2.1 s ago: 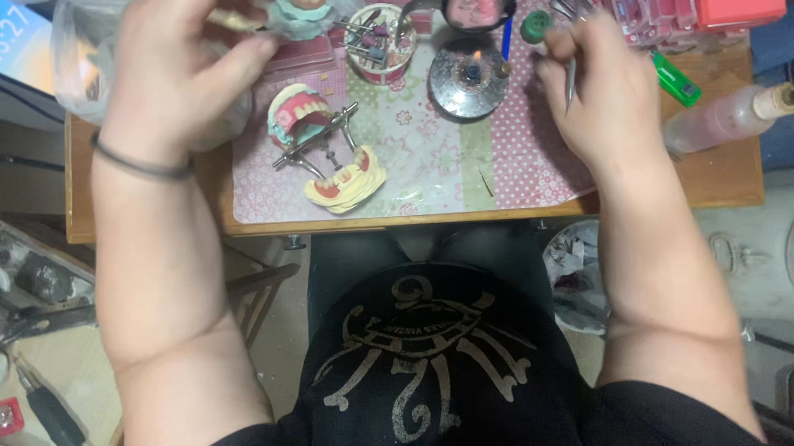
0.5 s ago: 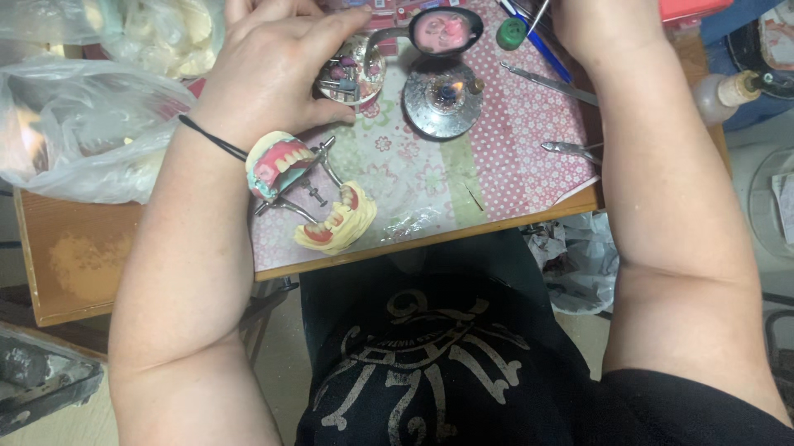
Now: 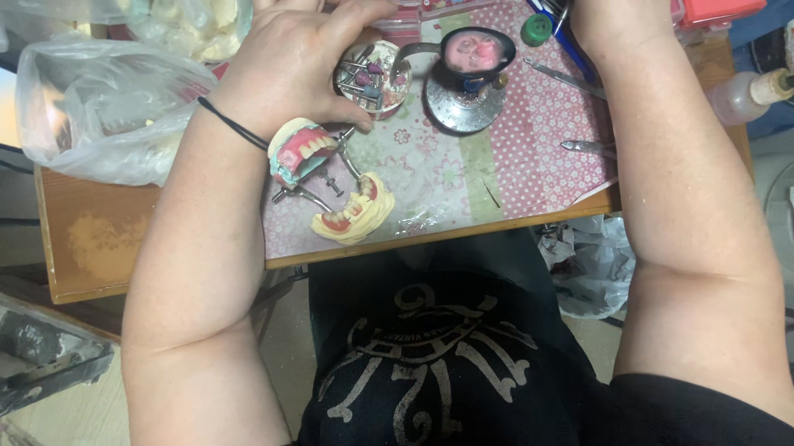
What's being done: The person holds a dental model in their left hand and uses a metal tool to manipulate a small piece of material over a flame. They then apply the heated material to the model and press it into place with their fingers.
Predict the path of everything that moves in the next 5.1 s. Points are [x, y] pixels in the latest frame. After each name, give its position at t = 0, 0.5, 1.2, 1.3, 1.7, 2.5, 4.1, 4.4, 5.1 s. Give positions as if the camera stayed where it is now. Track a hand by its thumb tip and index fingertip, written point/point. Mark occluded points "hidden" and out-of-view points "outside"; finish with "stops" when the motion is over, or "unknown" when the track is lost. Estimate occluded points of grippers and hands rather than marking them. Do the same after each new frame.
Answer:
metal wax spatula: hidden [641, 26] [566, 215] [556, 243] [543, 219] [544, 233] [613, 69] [606, 130] [546, 123]
small piece of pink wax: hidden [576, 1] [457, 190] [439, 199] [442, 178] [458, 204] [482, 78] [482, 78] [474, 67]
left hand: [366, 135]/[388, 6] [345, 60]/[346, 0] [476, 223]/[464, 188] [465, 230]/[458, 196] [456, 218]/[457, 194] [490, 261]/[473, 211] [300, 256]/[291, 242] [243, 287]/[241, 272] [260, 284]/[252, 264]

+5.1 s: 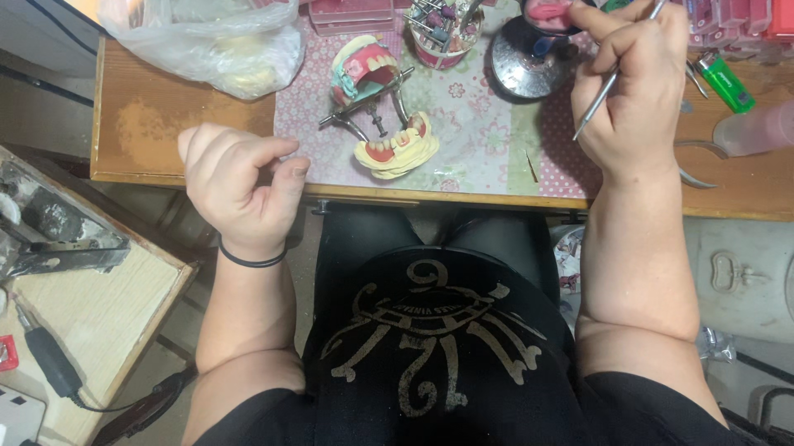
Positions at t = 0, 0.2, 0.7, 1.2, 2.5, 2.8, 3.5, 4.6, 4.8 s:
dental model on hinged articulator: [381, 105] [381, 105] [381, 105] [373, 105] [452, 127] [446, 131] [314, 83] [429, 125] [430, 126]
metal wax spatula: [617, 71] [661, 83] [618, 120] [602, 86] [612, 78] [617, 77] [609, 80] [661, 85] [705, 65]
left hand: [301, 161]/[292, 150] [290, 162]/[286, 153] [310, 135]/[291, 113] [398, 117]/[363, 31] [411, 120]/[455, 59] [432, 123]/[448, 66] [306, 52]/[253, 16] [424, 116]/[439, 56] [423, 116]/[444, 57]
right hand: [606, 63]/[605, 68] [633, 61]/[648, 69] [634, 92]/[605, 95] [601, 71]/[597, 76] [627, 64]/[607, 68] [633, 64]/[614, 68] [626, 69]/[607, 72] [713, 86]/[670, 77] [692, 119]/[723, 36]

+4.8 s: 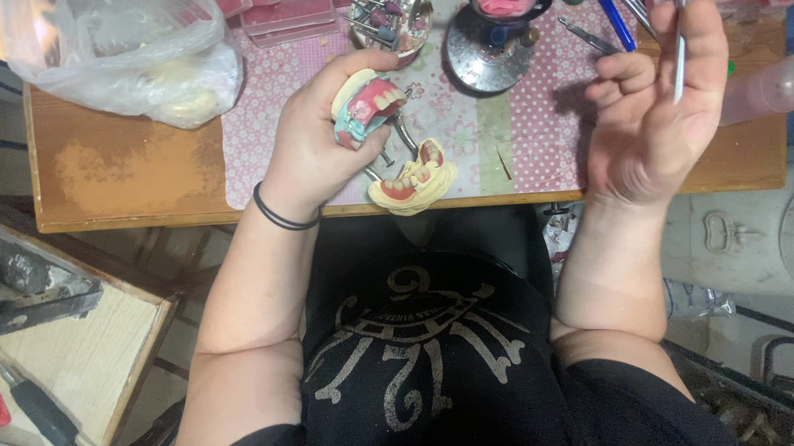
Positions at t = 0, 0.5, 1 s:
metal wax spatula: [680, 43] [595, 79] hidden
right hand: [670, 108]/[698, 7] [593, 84]/[583, 70] [526, 96]/[530, 59]

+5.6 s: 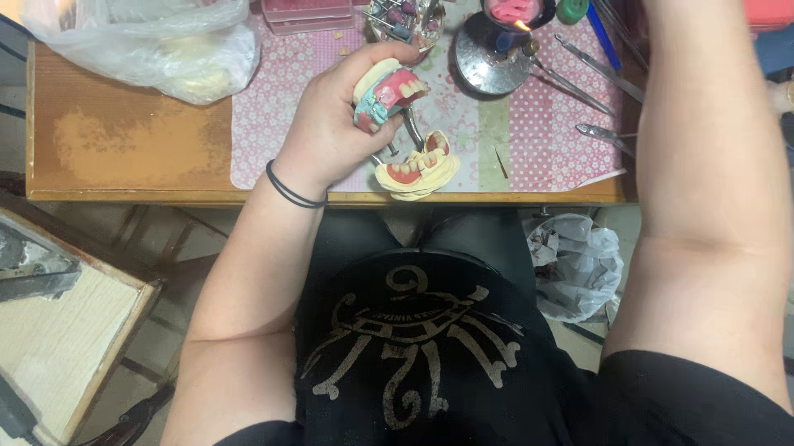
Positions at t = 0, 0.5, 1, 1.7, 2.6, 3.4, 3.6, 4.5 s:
dental model on hinged articulator: [403, 129] [404, 130] [399, 131] [388, 137] [424, 135] [411, 139] stops
metal wax spatula: [573, 87] [573, 87] [573, 87] [614, 71] [592, 39] [581, 79] [608, 62] [557, 98]
round metal spirit lamp: [493, 57] [493, 57] [493, 57] [493, 57] [493, 57] [481, 90] stops
left hand: [395, 120]/[415, 60] [399, 121]/[415, 62] [394, 122]/[410, 65] [381, 132]/[389, 75] [401, 124]/[432, 81] [405, 130]/[420, 80] [402, 127]/[418, 82] [402, 132]/[417, 72]

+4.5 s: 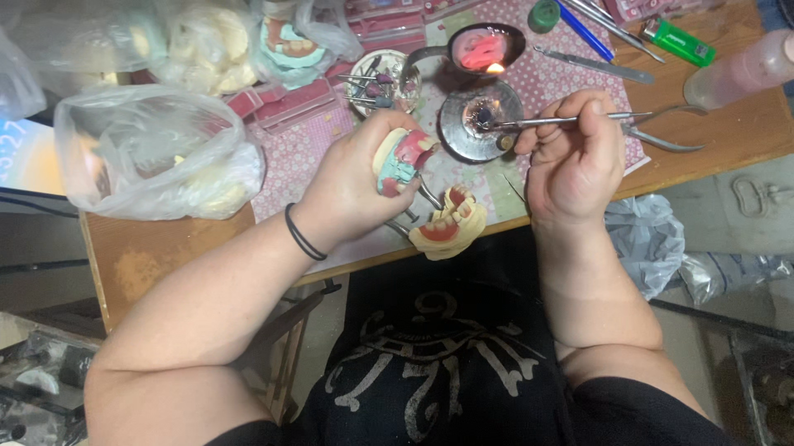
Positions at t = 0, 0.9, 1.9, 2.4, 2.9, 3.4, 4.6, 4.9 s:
metal wax spatula: [564, 120] [563, 118] [557, 147] [571, 148] [565, 146] [602, 117] [556, 122] [556, 132]
round metal spirit lamp: [480, 121] [480, 121] [480, 121] [466, 107] [472, 99] stops
right hand: [600, 103]/[570, 112] [596, 104]/[569, 114] [586, 107]/[549, 145] [604, 108]/[569, 143] [593, 103]/[561, 138] [630, 102]/[588, 102] [572, 112]/[557, 109] [575, 120]/[555, 126]

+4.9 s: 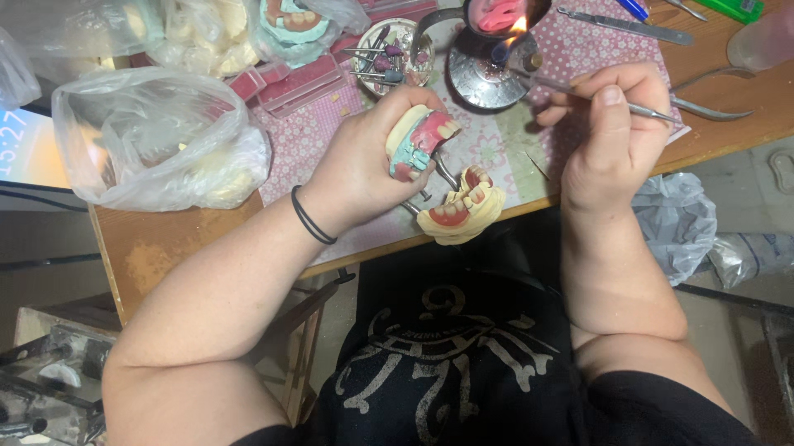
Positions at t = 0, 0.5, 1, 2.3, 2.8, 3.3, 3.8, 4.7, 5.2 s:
metal wax spatula: [593, 97] [598, 94] [603, 92] [595, 84] [578, 83] [575, 90] [566, 83] [626, 55] [621, 61]
left hand: [429, 162]/[436, 116] [422, 164]/[434, 117] [427, 163]/[436, 118] [418, 166]/[434, 117] [417, 166]/[434, 117] [420, 167]/[434, 118] [419, 167]/[434, 116] stops
right hand: [610, 85]/[586, 94] [616, 77]/[595, 89] [622, 74]/[601, 86] [619, 65]/[600, 77] [597, 68]/[580, 75] [591, 71]/[568, 81] [584, 71]/[563, 76] [652, 60]/[638, 46] [637, 67]/[632, 54]

